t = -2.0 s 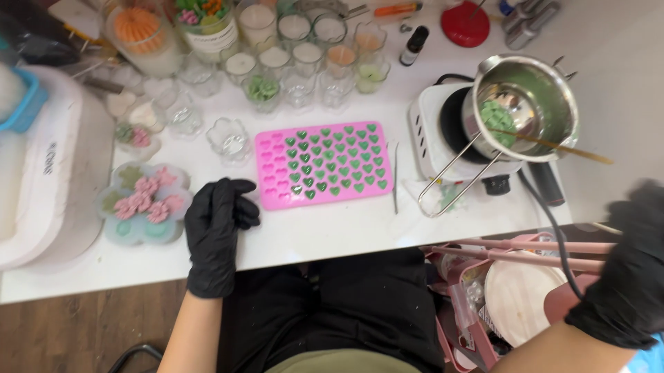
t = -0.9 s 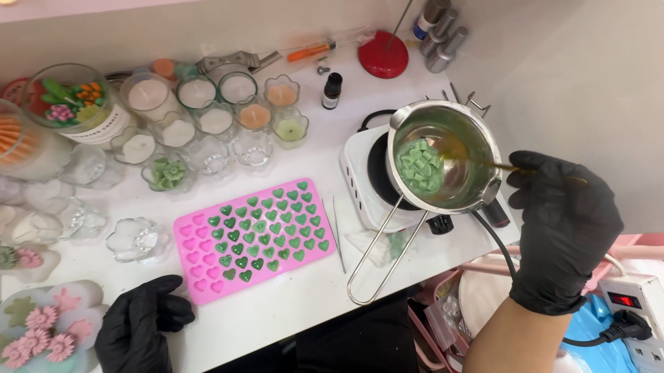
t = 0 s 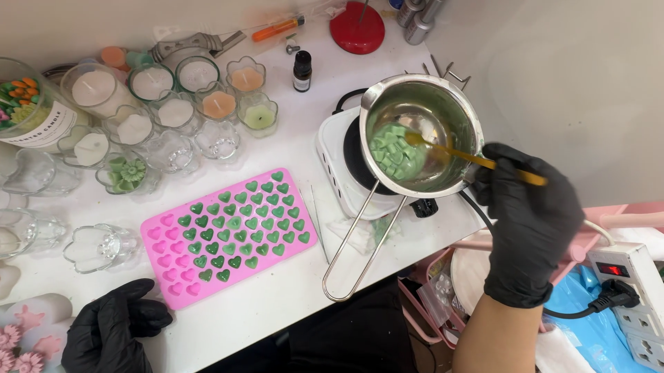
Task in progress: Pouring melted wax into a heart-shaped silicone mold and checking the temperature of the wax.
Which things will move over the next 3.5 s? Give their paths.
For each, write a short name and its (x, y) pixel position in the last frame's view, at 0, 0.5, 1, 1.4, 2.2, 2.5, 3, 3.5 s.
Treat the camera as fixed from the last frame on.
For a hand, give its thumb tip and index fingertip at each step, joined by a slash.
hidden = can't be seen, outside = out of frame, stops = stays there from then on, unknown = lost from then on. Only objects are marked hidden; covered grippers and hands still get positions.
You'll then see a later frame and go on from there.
gold stirring spoon: (472, 157) (420, 156) stops
clear flower-shaped glass cup: (101, 249) (101, 249) (101, 249) (101, 249) (101, 249) (101, 249) (68, 225) hidden
left hand: (111, 295)/(140, 288) (106, 297)/(137, 287) (112, 309)/(137, 297) (115, 309)/(138, 297) (112, 309)/(135, 298) (78, 328)/(38, 325) (80, 261)/(67, 248) (71, 239)/(58, 211)
right hand: (508, 162)/(509, 155) (415, 221)/(440, 203) (428, 208)/(434, 211) (449, 202)/(464, 193) (297, 255)/(295, 229) (316, 241)/(315, 226) (310, 251)/(311, 239) (319, 252)/(319, 243)

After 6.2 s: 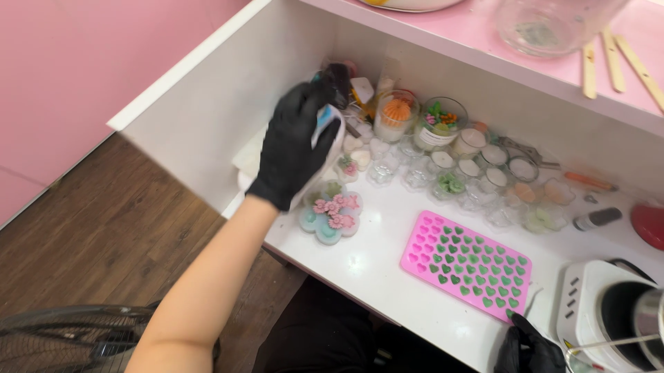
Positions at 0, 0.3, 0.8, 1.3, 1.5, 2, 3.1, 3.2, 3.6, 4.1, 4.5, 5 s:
digital probe thermometer: outside outside outside outside outside outside (449, 311) (442, 301) (429, 290) stops
left hand: (335, 128)/(324, 92) (407, 251)/(433, 241) (409, 258)/(430, 238) (406, 254)/(428, 240) (407, 253)/(427, 241) (413, 255)/(433, 244) (442, 304)/(454, 285) (434, 295)/(445, 277) (421, 290)/(429, 273) (422, 295)/(430, 277) (414, 284)/(425, 273) (413, 281)/(426, 272)
right hand: (513, 334)/(515, 318) (527, 363)/(540, 364) outside outside outside outside (495, 342)/(484, 319) (469, 326)/(470, 299) (441, 301)/(453, 284) (438, 302)/(453, 285) (508, 318)/(451, 287) (503, 317)/(451, 289)

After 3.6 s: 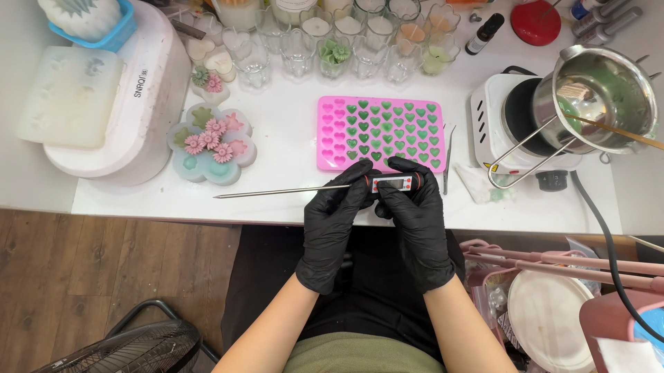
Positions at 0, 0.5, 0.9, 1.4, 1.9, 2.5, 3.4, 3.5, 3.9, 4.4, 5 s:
digital probe thermometer: (369, 183) (371, 186) (368, 185) (369, 185) (371, 184) (372, 194) outside outside outside outside outside
steel melting pot with wire handle: (598, 100) (598, 100) (598, 100) (598, 100) (598, 100) (598, 100) (580, 135) (577, 135) (575, 129) (570, 127) (568, 122)
left hand: (361, 188)/(364, 166) (364, 192)/(366, 170) (353, 185)/(361, 168) (350, 183)/(361, 166) (350, 184)/(362, 170) (354, 187)/(369, 175) (559, 198)/(550, 206) (555, 205)/(546, 209) (547, 211)/(541, 206) stops
right hand: (384, 188)/(392, 165) (383, 189)/(393, 166) (451, 172)/(393, 168) (448, 172)/(394, 170) (445, 173)/(395, 171) (415, 199)/(394, 183) outside outside outside outside outside

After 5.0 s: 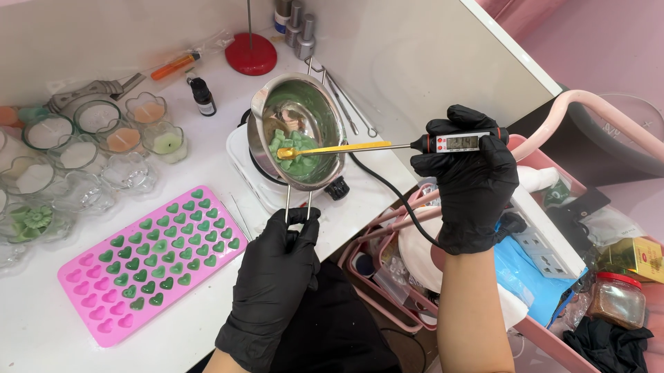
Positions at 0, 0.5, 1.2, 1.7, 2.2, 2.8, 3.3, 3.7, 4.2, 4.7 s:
right hand: (490, 139)/(459, 110) (492, 149)/(455, 114) (481, 146)/(454, 116) (481, 143)/(456, 115) (487, 144)/(453, 110) (487, 140)/(454, 112) (485, 141)/(454, 111) (488, 141)/(456, 113) (491, 144)/(461, 119) (508, 138)/(473, 112)

